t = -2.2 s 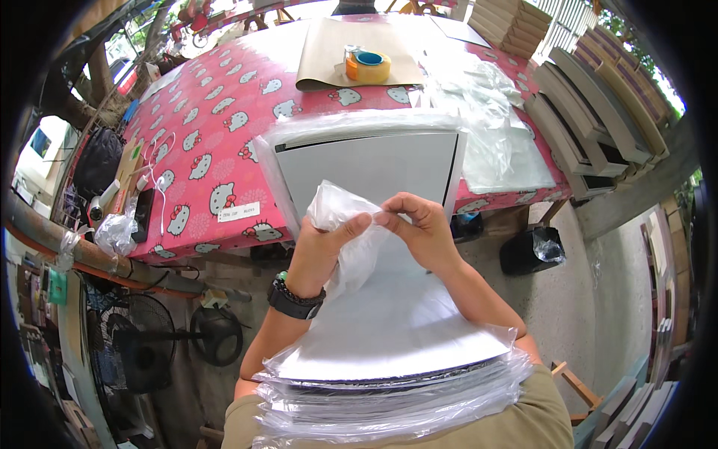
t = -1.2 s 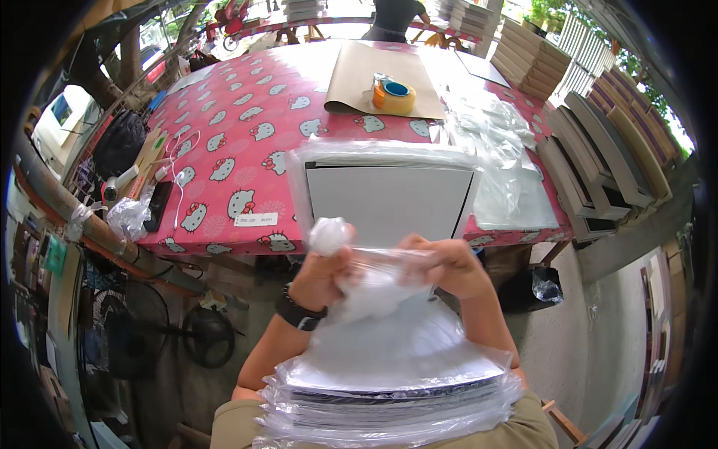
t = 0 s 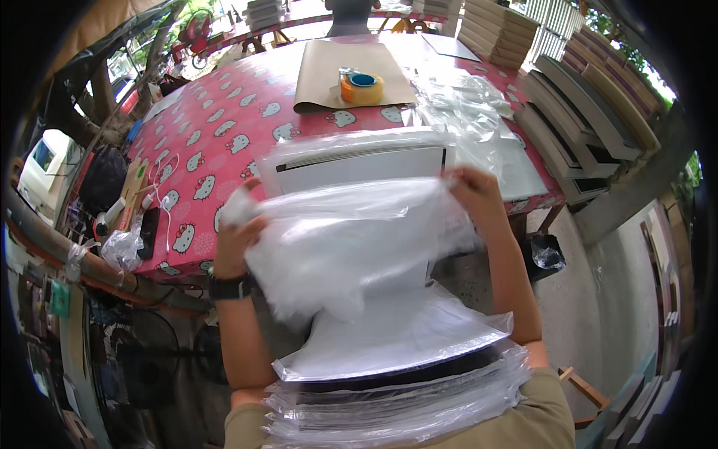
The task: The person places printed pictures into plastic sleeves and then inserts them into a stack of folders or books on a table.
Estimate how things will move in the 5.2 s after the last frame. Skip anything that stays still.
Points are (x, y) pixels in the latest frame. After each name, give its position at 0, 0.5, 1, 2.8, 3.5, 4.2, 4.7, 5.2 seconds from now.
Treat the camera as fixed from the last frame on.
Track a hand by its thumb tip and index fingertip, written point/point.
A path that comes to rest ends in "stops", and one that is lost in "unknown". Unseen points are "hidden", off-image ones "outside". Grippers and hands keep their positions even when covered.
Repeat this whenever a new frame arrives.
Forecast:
bunch of clear plastic sleeves: (303, 281) (309, 308) (293, 333) (342, 282) (286, 292) (308, 269) (307, 283) (287, 306)
black and white album page: (365, 180) (375, 256) (384, 303) (394, 355) stops
black and white album page: hidden (362, 204) (362, 204) (362, 204) (362, 204) (366, 213) (385, 247) (391, 274)
clear plastic sleeve: (359, 224) (375, 251) (384, 302) (394, 355) stops
clear plastic sleeve: hidden hidden hidden (364, 246) (319, 287) (375, 213) (381, 244) (385, 268)
left hand: (266, 218)/(262, 194) (279, 251)/(286, 245) (287, 285)/(282, 280) (315, 240)/(323, 236) (263, 260)/(267, 253) (281, 210)/(265, 174) (278, 241)/(275, 210) (281, 261)/(280, 255)
right hand: (446, 196)/(434, 176) (459, 219)/(447, 217) (438, 263)/(437, 262) (421, 231)/(406, 236) (443, 330)/(429, 329) (458, 183)/(455, 162) (473, 216)/(477, 190) (482, 231)/(480, 234)

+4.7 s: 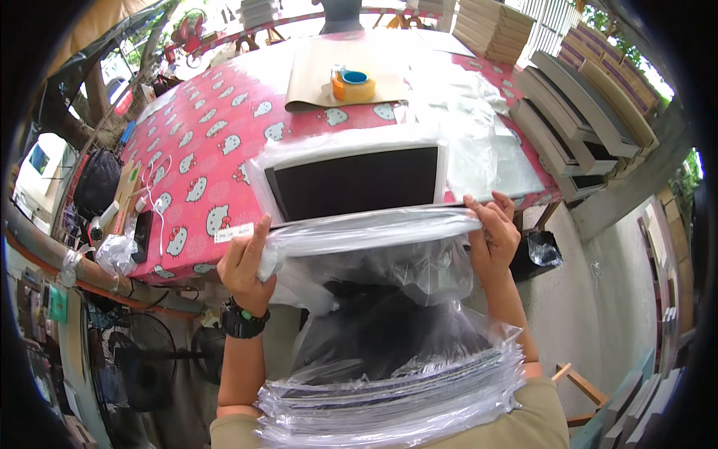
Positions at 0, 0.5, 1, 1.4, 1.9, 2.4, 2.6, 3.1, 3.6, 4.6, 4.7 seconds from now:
bunch of clear plastic sleeves: (297, 286) (279, 309) (291, 327) (298, 336) (303, 344) (277, 311) (191, 285) (284, 289) (295, 279) (340, 266) (342, 266)
black and white album page: (370, 253) (378, 278) (384, 289) (382, 320) (383, 329) (385, 366) (388, 367) (385, 356) stops
clear plastic sleeve: (370, 247) (376, 271) (384, 289) (383, 320) (384, 329) (385, 366) (388, 368) (385, 356) stops
left hand: (268, 244)/(264, 214) (272, 265)/(271, 258) (319, 300)/(317, 291) (317, 304)/(308, 295) (321, 307)/(313, 296) (234, 284)/(226, 276) (110, 279)/(117, 271) (372, 285)/(383, 277) (385, 276)/(392, 265) (337, 229)/(335, 220) (339, 228)/(336, 220)
right hand: (465, 216)/(468, 190) (474, 232)/(472, 234) (433, 272)/(429, 268) (427, 288)/(426, 284) (430, 278)/(429, 283) (426, 294)/(426, 289) (424, 286)/(424, 283) (450, 234)/(450, 229) (348, 323)/(323, 283) (373, 225)/(375, 225) (375, 230)/(378, 231)

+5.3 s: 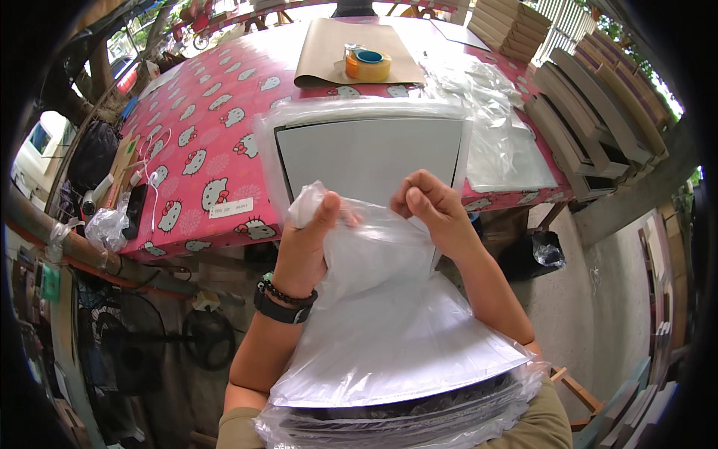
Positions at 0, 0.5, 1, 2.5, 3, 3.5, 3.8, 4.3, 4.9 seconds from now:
bunch of clear plastic sleeves: (353, 249) (353, 253) (295, 267) (294, 277) (318, 311) (225, 244) (340, 246) (362, 250) (354, 256)
black and white album page: (368, 163) (368, 163) (368, 163) (403, 228) (383, 268) (395, 335) (400, 343) stops
clear plastic sleeve: (379, 224) (380, 230) (417, 234) (408, 221) (383, 268) (395, 335) (400, 343) stops
left hand: (330, 194)/(347, 208) (340, 217)/(347, 212) (254, 206)/(257, 195) (254, 201)/(249, 197) (310, 276)/(312, 273) (156, 188)/(159, 160) (327, 175)/(345, 147) (363, 209)/(362, 203) (338, 205)/(350, 209)
right hand: (395, 194)/(397, 203) (394, 199)/(394, 205) (514, 155)/(498, 163) (496, 187)/(485, 182) (436, 265)/(437, 258) (419, 296)/(406, 293) (375, 227)/(377, 205) (389, 201)/(388, 201) (384, 203)/(380, 211)

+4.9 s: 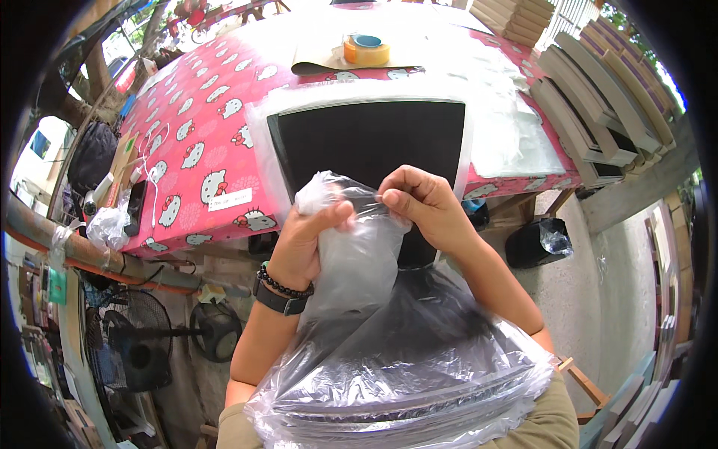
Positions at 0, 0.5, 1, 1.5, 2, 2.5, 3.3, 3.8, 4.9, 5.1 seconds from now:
bunch of clear plastic sleeves: (353, 247) (286, 266) (285, 286) (239, 283) (308, 244) (312, 295) (240, 269) (313, 271) (379, 240) (373, 249)
black and white album page: (370, 152) (370, 152) (370, 152) (370, 152) (377, 185) (380, 208) (397, 259) (418, 327) (407, 345) (407, 345)
clear plastic sleeve: hidden (403, 222) (329, 268) (341, 272) (383, 178) (380, 208) (397, 259) (416, 327) (407, 345) (407, 345)
left hand: (335, 194)/(348, 198) (226, 203)/(241, 199) (208, 212)/(245, 199) (205, 218)/(230, 184) (283, 167)/(281, 123) (285, 234)/(293, 231) (163, 234)/(158, 227) (230, 222)/(244, 166) (367, 206)/(359, 193) (362, 196)/(357, 193)
right hand: (384, 191)/(380, 199) (506, 151)/(485, 140) (448, 333)/(434, 328) (516, 322)/(465, 319) (482, 146)/(480, 116) (465, 218)/(457, 209) (478, 225)/(464, 235) (404, 286)/(374, 268) (399, 196)/(399, 197) (399, 199)/(399, 202)

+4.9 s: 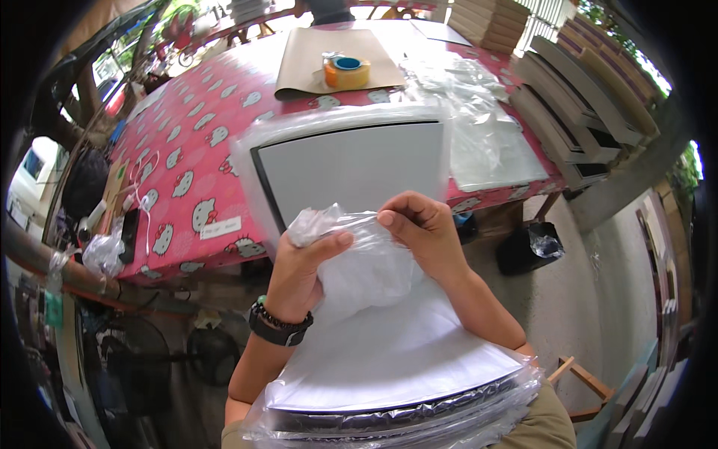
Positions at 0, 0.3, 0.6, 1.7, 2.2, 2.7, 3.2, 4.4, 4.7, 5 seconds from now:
bunch of clear plastic sleeves: (361, 264) (357, 273) (358, 272) (330, 306) (318, 313) (307, 307) (300, 319) (316, 323) (297, 298) (237, 301)
black and white album page: (353, 174) (353, 174) (353, 174) (353, 174) (353, 174) (353, 174) (353, 174) (377, 267) (389, 348) (395, 353)
clear plastic sleeve: hidden hidden hidden (375, 271) (378, 294) (388, 260) (374, 267) (377, 267) (390, 348) (395, 353)
left hand: (347, 232)/(339, 221) (342, 224)/(338, 221) (352, 238)/(344, 236) (302, 281)/(315, 292) (358, 310)/(361, 292) (220, 255)/(252, 248) (225, 284)/(253, 262) (301, 288)/(302, 281) (305, 294)/(294, 285) (174, 266)/(160, 259)
right hand: (378, 220)/(379, 221) (378, 224)/(379, 226) (366, 232)/(366, 232) (456, 197)/(438, 204) (368, 276)/(367, 270) (540, 212)/(485, 174) (506, 220)/(462, 215) (446, 262)/(438, 256) (428, 260)/(429, 256) (467, 271)/(430, 254)

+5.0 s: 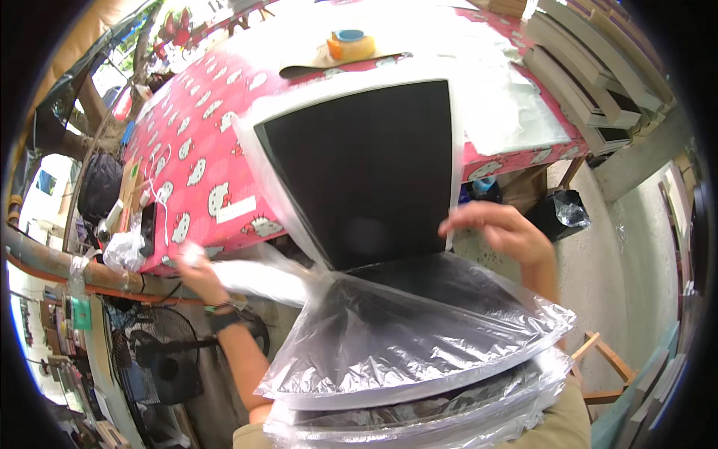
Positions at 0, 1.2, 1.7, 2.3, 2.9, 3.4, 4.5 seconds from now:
bunch of clear plastic sleeves: (258, 278) (357, 242) (358, 249) (340, 268) (313, 268) (292, 286) (275, 268)
black and white album page: (361, 171) (361, 171) (361, 171) (361, 171) (361, 171) (361, 171) (418, 247)
clear plastic sleeve: hidden hidden hidden (390, 220) (352, 257) (363, 245) (416, 231)
left hand: (192, 249)/(178, 243) (337, 187)/(357, 163) (363, 211)/(362, 192) (299, 208)/(311, 200) (260, 232)/(303, 224) (229, 246)/(257, 220) (257, 237)/(263, 235)
right hand: (494, 238)/(454, 220) (381, 191)/(380, 192) (378, 198)/(382, 204) (480, 158)/(465, 168) (427, 305)/(424, 288) (482, 300)/(457, 302) (529, 194)/(535, 201)

